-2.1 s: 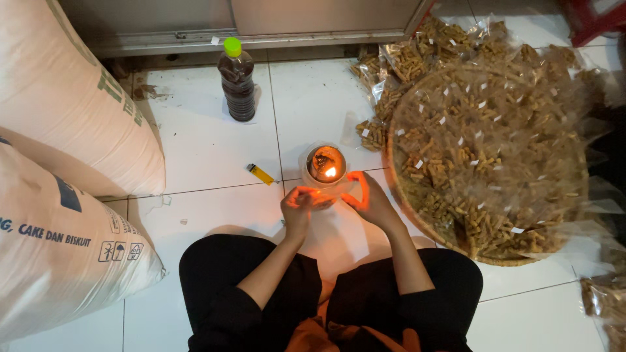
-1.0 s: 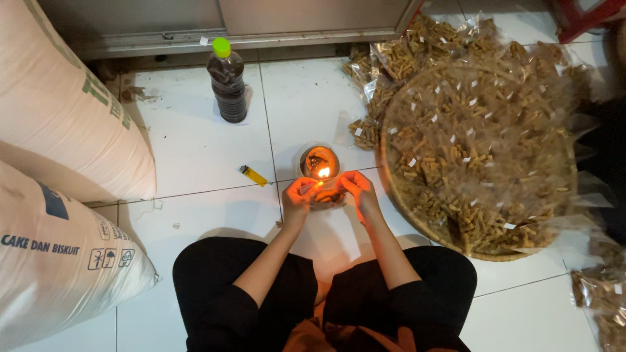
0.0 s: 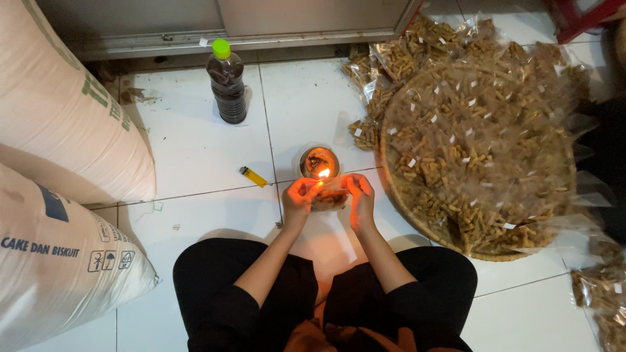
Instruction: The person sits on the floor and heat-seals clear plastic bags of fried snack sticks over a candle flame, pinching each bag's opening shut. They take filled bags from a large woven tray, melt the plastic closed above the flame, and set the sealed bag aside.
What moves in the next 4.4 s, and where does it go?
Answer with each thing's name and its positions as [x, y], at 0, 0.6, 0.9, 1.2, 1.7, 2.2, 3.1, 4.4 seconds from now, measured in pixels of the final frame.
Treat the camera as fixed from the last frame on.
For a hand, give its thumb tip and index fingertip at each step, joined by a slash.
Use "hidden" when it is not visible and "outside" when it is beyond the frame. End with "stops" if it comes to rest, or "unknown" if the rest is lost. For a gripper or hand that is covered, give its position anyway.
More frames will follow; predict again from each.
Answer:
clear bag of snack sticks: [330, 196] [331, 194] [331, 195] [332, 196] [333, 196] [332, 197] [332, 199] [421, 166]
left hand: [318, 185]/[318, 185] [318, 184]/[318, 185] [319, 184]/[319, 184] [319, 184]/[319, 183] [320, 185]/[320, 185] [320, 185]/[321, 186] [320, 186]/[321, 187] [346, 215]/[343, 197]
right hand: [350, 177]/[346, 177] [354, 176]/[350, 176] [356, 177]/[352, 177] [357, 179]/[353, 178] [361, 179]/[358, 179] [362, 181]/[358, 181] [365, 183]/[362, 182] [442, 141]/[445, 145]

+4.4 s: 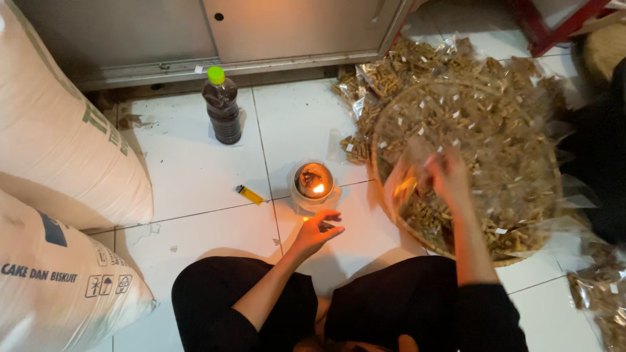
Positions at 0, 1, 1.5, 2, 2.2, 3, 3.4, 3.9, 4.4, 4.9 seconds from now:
clear bag of snack sticks: hidden [428, 186] [341, 251] [333, 227] [337, 235] [335, 231] [330, 234] [324, 223] [322, 234] [320, 220]
left hand: [341, 230]/[338, 212] [343, 240]/[340, 212] [335, 268]/[343, 231] [338, 241]/[330, 215] [336, 243]/[337, 219] [327, 236]/[337, 218] [322, 221]/[324, 217] [307, 214]/[312, 212] [299, 212]/[307, 207] [303, 215]/[302, 206]
right hand: [429, 153]/[432, 157] [419, 191]/[422, 185] [377, 204]/[371, 194] [345, 239]/[337, 212] [356, 236]/[343, 211] [348, 219]/[354, 220] [348, 210]/[336, 208] [349, 202]/[337, 209] [347, 210]/[338, 210] [339, 210]/[331, 209]

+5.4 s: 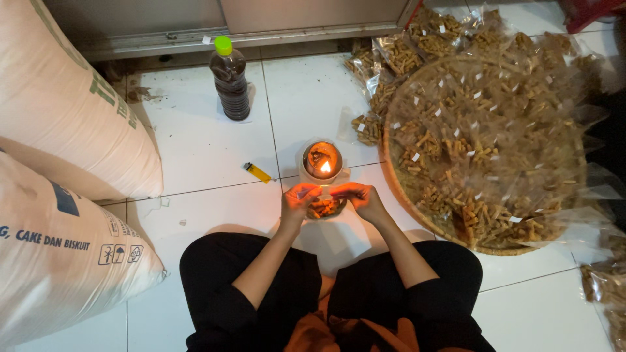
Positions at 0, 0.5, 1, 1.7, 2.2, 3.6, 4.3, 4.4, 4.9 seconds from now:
clear bag of snack sticks: [326, 203] [327, 196] [327, 193] [325, 192] [325, 192] [322, 194] [318, 196] stops
left hand: [318, 189]/[318, 190] [324, 185]/[323, 185] [323, 181]/[322, 179] [320, 178]/[319, 178] [317, 180]/[318, 180] [311, 186]/[312, 183] [306, 184]/[307, 184] [305, 185]/[306, 184] [300, 186]/[303, 187]
right hand: [343, 193]/[332, 190] [333, 188]/[334, 183] [332, 181]/[330, 182] [332, 178]/[333, 177] [332, 178]/[332, 174] [332, 178]/[327, 178] [331, 177]/[325, 176] stops

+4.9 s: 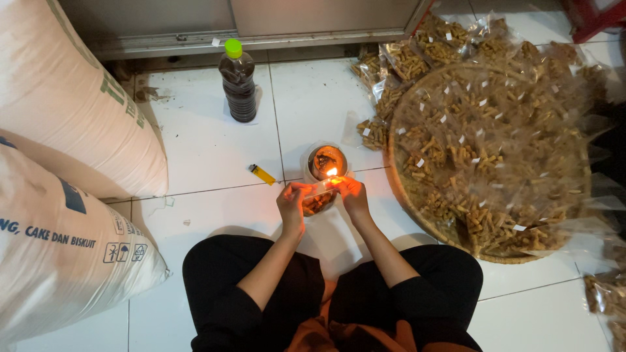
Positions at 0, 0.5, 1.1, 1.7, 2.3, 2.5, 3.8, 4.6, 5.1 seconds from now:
clear bag of snack sticks: [318, 199] [316, 200] [324, 201] [333, 201] [337, 196] [338, 196] [341, 196] stops
left hand: [304, 188]/[307, 189] [300, 189]/[303, 190] [327, 198]/[327, 195] [323, 188]/[324, 189] [328, 184]/[327, 187] stops
right hand: [335, 179]/[326, 182] [334, 179]/[324, 183] [337, 199]/[341, 186] [353, 190]/[348, 183] [353, 181]/[349, 181] [355, 181]/[350, 182] [361, 179]/[356, 181] [365, 181]/[362, 180] [368, 179]/[364, 181]

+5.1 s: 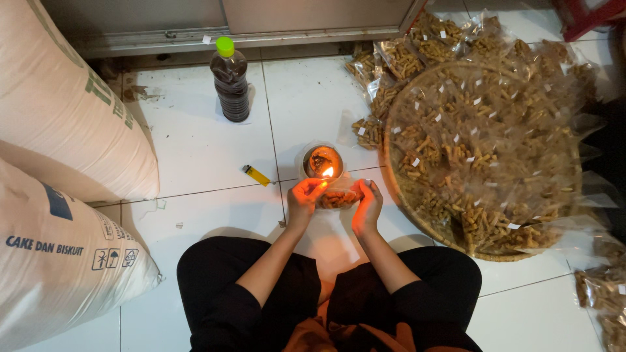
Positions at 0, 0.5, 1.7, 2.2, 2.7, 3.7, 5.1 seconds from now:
clear bag of snack sticks: [338, 196] [338, 197] [336, 197] [335, 203] [347, 204] hidden hidden
clear bag of snack sticks: hidden hidden hidden hidden hidden [427, 165] [345, 212]
left hand: [323, 184]/[324, 184] [323, 184]/[324, 184] [323, 186]/[326, 187] [334, 196]/[333, 193] [335, 199]/[335, 197] [346, 212]/[342, 208] [349, 231]/[347, 199]
right hand: [364, 179]/[360, 182] [366, 182]/[360, 184] [369, 181]/[363, 183] [335, 193]/[337, 189] [377, 200]/[378, 197] [419, 171]/[424, 156] [368, 218]/[367, 196]

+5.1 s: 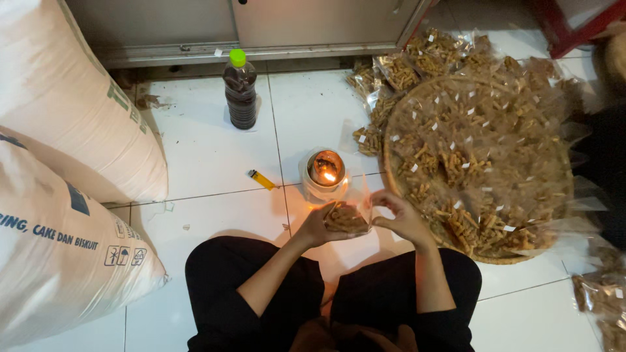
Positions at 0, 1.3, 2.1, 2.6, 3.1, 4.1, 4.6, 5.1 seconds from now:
clear bag of snack sticks: [345, 217] [320, 240] [339, 228] [327, 214] [328, 216] [322, 209] [325, 203] [329, 198]
left hand: [350, 235]/[347, 205] [318, 250]/[327, 233] [342, 222]/[336, 213] [323, 200]/[327, 200] [317, 196]/[327, 190] [322, 198]/[321, 192] [324, 196]/[322, 194] [326, 190]/[324, 189]
right hand: [368, 222]/[367, 201] [355, 252]/[350, 251] [359, 218]/[347, 215] [353, 201]/[333, 206] [351, 195]/[333, 193] [347, 208]/[333, 201] [337, 202]/[338, 196] [334, 191]/[334, 191]

